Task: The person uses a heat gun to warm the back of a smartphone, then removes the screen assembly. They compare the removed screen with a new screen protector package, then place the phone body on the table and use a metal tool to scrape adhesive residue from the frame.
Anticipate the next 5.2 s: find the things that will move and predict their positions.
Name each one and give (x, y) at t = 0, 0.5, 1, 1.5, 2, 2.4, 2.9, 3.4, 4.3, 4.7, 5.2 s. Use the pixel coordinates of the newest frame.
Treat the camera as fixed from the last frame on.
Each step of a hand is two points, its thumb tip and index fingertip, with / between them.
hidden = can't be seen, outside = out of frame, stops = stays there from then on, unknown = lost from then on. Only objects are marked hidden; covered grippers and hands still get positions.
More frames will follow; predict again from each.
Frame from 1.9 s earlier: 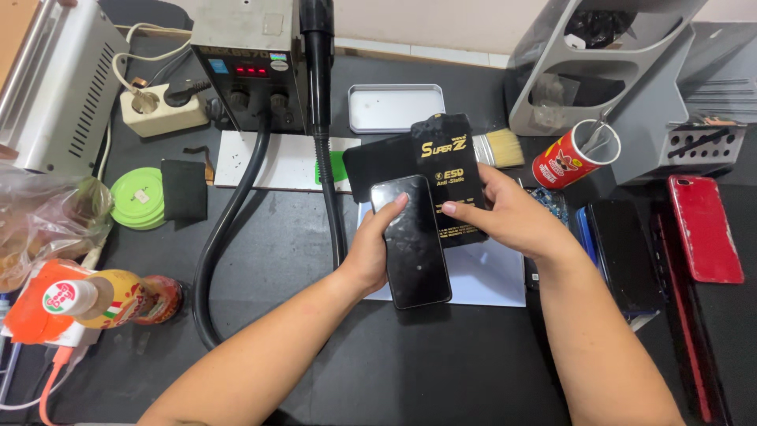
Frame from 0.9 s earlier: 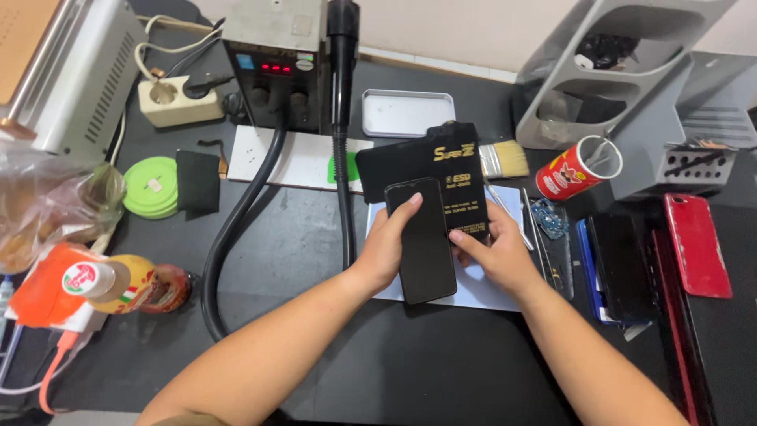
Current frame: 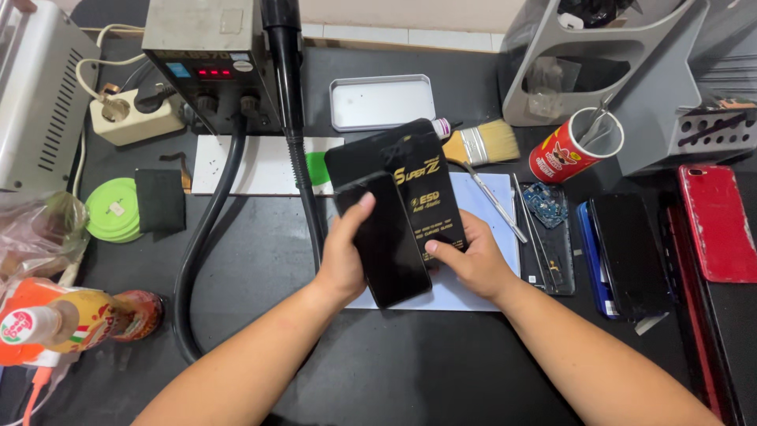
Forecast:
phone screen assembly with orange flex cable: (384, 240) (380, 239) (383, 242) (394, 217) (386, 233) (380, 228) (377, 228) (358, 227) (348, 226) (392, 234) (388, 241)
black phone body frame: hidden hidden hidden hidden hidden (404, 227) (395, 226) (375, 227) (370, 225) (412, 237) (410, 240)
black Super Z screen protector package: (426, 199) (415, 212) (417, 218) (434, 209) (420, 224) (443, 216) (464, 222) (476, 202) (438, 199) (413, 198) (413, 198)
left hand: (365, 196)/(394, 190) (364, 198)/(395, 196) (370, 200)/(399, 197) (398, 214)/(371, 170) (419, 235)/(386, 182) (407, 224)/(387, 182) (393, 219)/(389, 197) (364, 219)/(400, 179) (350, 212)/(402, 175) (414, 251)/(401, 188) (415, 286)/(389, 190)
right hand: (428, 244)/(422, 229) (422, 246)/(415, 228) (418, 252)/(414, 226) (422, 238)/(422, 220) (422, 251)/(422, 215) (440, 243)/(439, 216) (462, 244)/(449, 222) (467, 225)/(461, 209) (442, 222)/(475, 173) (426, 265)/(447, 208) (408, 309)/(428, 210)

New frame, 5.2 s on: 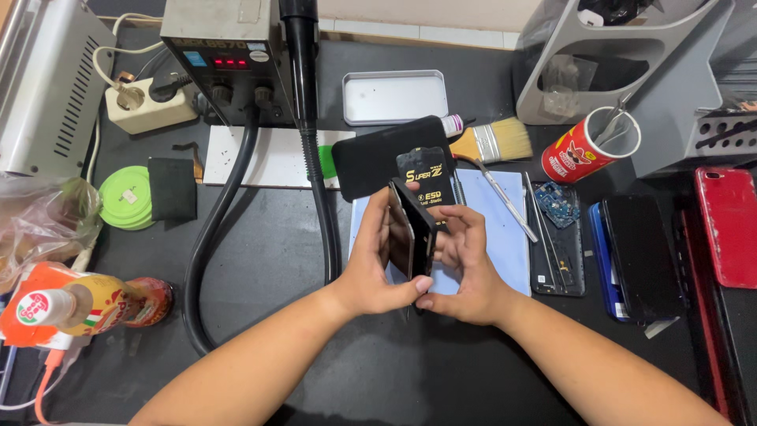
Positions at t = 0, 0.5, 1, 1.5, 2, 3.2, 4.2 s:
phone screen assembly with orange flex cable: (401, 237) (417, 237) (415, 235) (405, 241) (374, 211) (401, 194) (414, 192)
black phone body frame: (422, 237) (428, 238) (434, 238) (435, 232) (486, 209) (538, 212) (541, 209)
left hand: (427, 282)/(403, 186) (436, 278)/(398, 188) (438, 264)/(397, 183) (427, 248)/(375, 172) (377, 200)/(351, 148) (415, 223)/(404, 165) (425, 237)/(415, 172)
right hand: (419, 305)/(442, 207) (423, 307)/(422, 213) (434, 291)/(423, 218) (434, 284)/(427, 218) (460, 262)/(468, 206) (483, 242)/(539, 198) (491, 251)/(530, 200)

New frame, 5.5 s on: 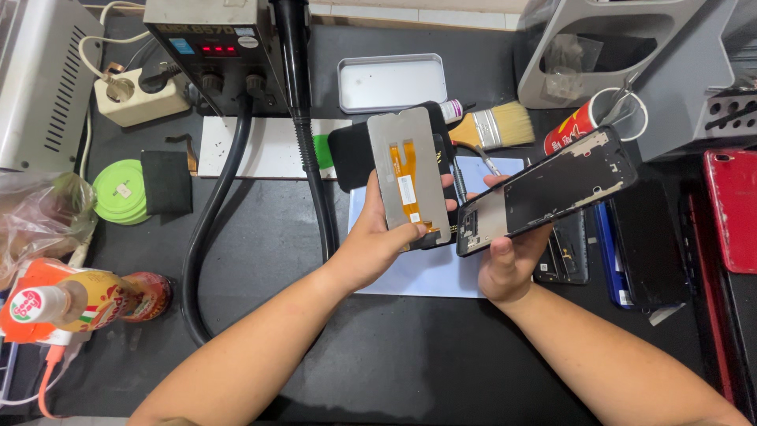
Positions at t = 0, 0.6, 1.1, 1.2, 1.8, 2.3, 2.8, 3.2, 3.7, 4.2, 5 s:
phone screen assembly with orange flex cable: (409, 178) (410, 182) (410, 181) (407, 179) (406, 177) (404, 178) (400, 170) (402, 164) (377, 171) (370, 169) (369, 164)
black phone body frame: (544, 192) (545, 191) (543, 189) (543, 189) (541, 189) (541, 188) (520, 184) (509, 164) (499, 165) (498, 167) (485, 168)
left hand: (420, 227)/(411, 162) (423, 230)/(410, 163) (421, 222)/(409, 163) (421, 222)/(407, 159) (415, 228)/(405, 159) (417, 221)/(402, 160) (413, 215)/(393, 155) (408, 206)/(389, 145) (400, 186)/(360, 138) (385, 185)/(341, 127) (404, 196)/(377, 142)
right hand: (498, 242)/(525, 181) (502, 242)/(523, 183) (500, 244)/(519, 183) (499, 244)/(520, 184) (498, 243)/(517, 184) (498, 242)/(516, 184) (493, 232)/(494, 176) (533, 201)/(461, 176) (542, 192)/(470, 158) (534, 195)/(467, 161) (521, 193)/(465, 161)

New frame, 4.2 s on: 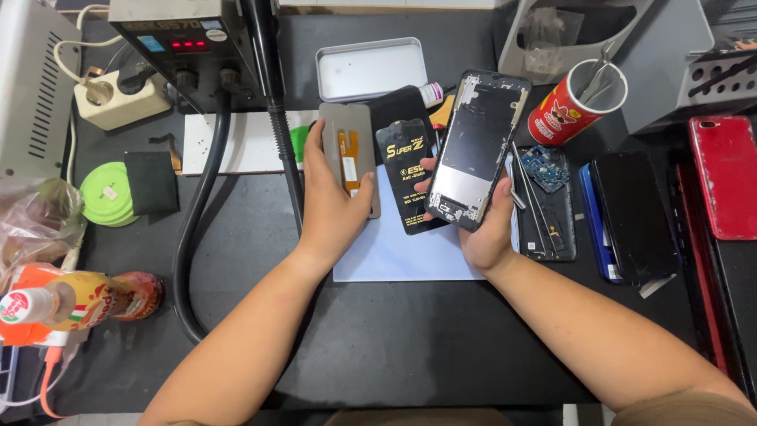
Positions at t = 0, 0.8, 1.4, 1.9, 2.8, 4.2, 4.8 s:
black phone body frame: (478, 150) (465, 152) (451, 159) (429, 146) (396, 159) (393, 161) (395, 167)
left hand: (369, 176)/(319, 120) (387, 186)/(355, 133) (431, 236)/(411, 166) (394, 189)/(397, 154) (415, 218)/(426, 163) (354, 172)/(421, 170) (350, 176)/(410, 180)
right hand: (514, 176)/(449, 147) (501, 176)/(447, 147) (438, 211)/(456, 154) (437, 193)/(459, 161) (431, 210)/(439, 185) (408, 230)/(413, 208) (410, 241)/(414, 220)

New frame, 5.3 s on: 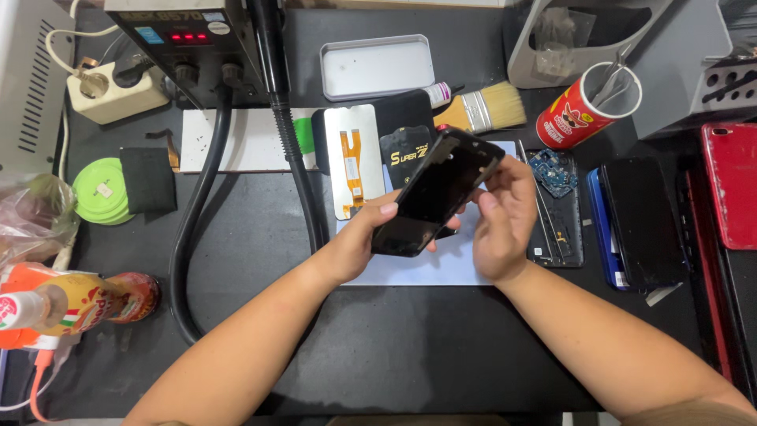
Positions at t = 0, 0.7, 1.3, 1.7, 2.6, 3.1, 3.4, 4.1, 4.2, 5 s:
black phone body frame: (436, 193) (445, 207) (442, 205) (439, 202) (447, 205) (420, 176) (412, 164) (432, 176) (436, 179) (413, 174)
left hand: (393, 199)/(447, 193) (407, 210)/(456, 211) (402, 205)/(452, 206) (396, 199)/(444, 216) (407, 204)/(455, 209) (415, 219)/(418, 165) (410, 209)/(382, 143) (412, 208)/(402, 155) (415, 212)/(406, 160) (409, 204)/(397, 156)
right hand: (486, 199)/(492, 160) (495, 193)/(481, 176) (489, 199)/(481, 182) (487, 194)/(479, 182) (496, 195)/(488, 187) (449, 218)/(454, 182) (430, 223)/(437, 202) (441, 204)/(449, 164) (439, 206)/(453, 159) (418, 227)/(441, 158)

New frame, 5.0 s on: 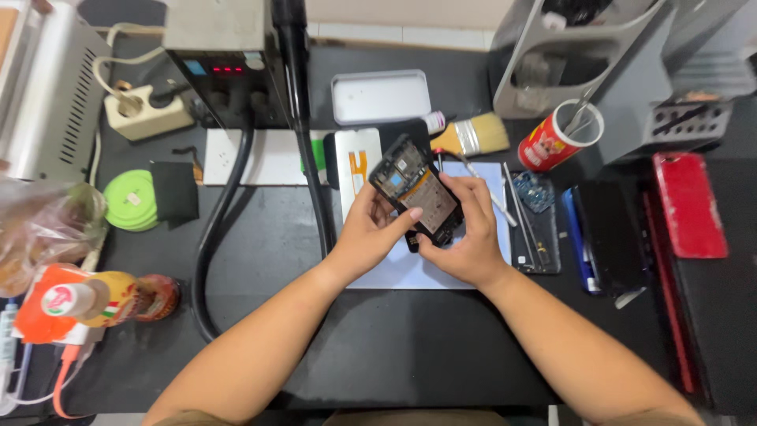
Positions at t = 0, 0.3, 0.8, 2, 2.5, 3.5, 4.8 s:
black phone body frame: (418, 189) (438, 175) (449, 195) (406, 230) (402, 239) (399, 250) (403, 250)
silver metal scraping knife: (493, 199) (493, 199) (493, 199) (493, 199) (483, 173) (506, 212) (510, 218)
left hand: (414, 215)/(403, 174) (416, 219)/(410, 202) (407, 210)/(404, 181) (408, 256)/(440, 229) (405, 261)/(434, 232) (405, 269)/(430, 241) (412, 270)/(434, 242)
right hand: (422, 236)/(443, 176) (443, 224)/(457, 166) (447, 226)/(436, 203) (441, 255)/(446, 198) (482, 182)/(487, 172) (485, 209)/(485, 193) (490, 221)/(484, 222)

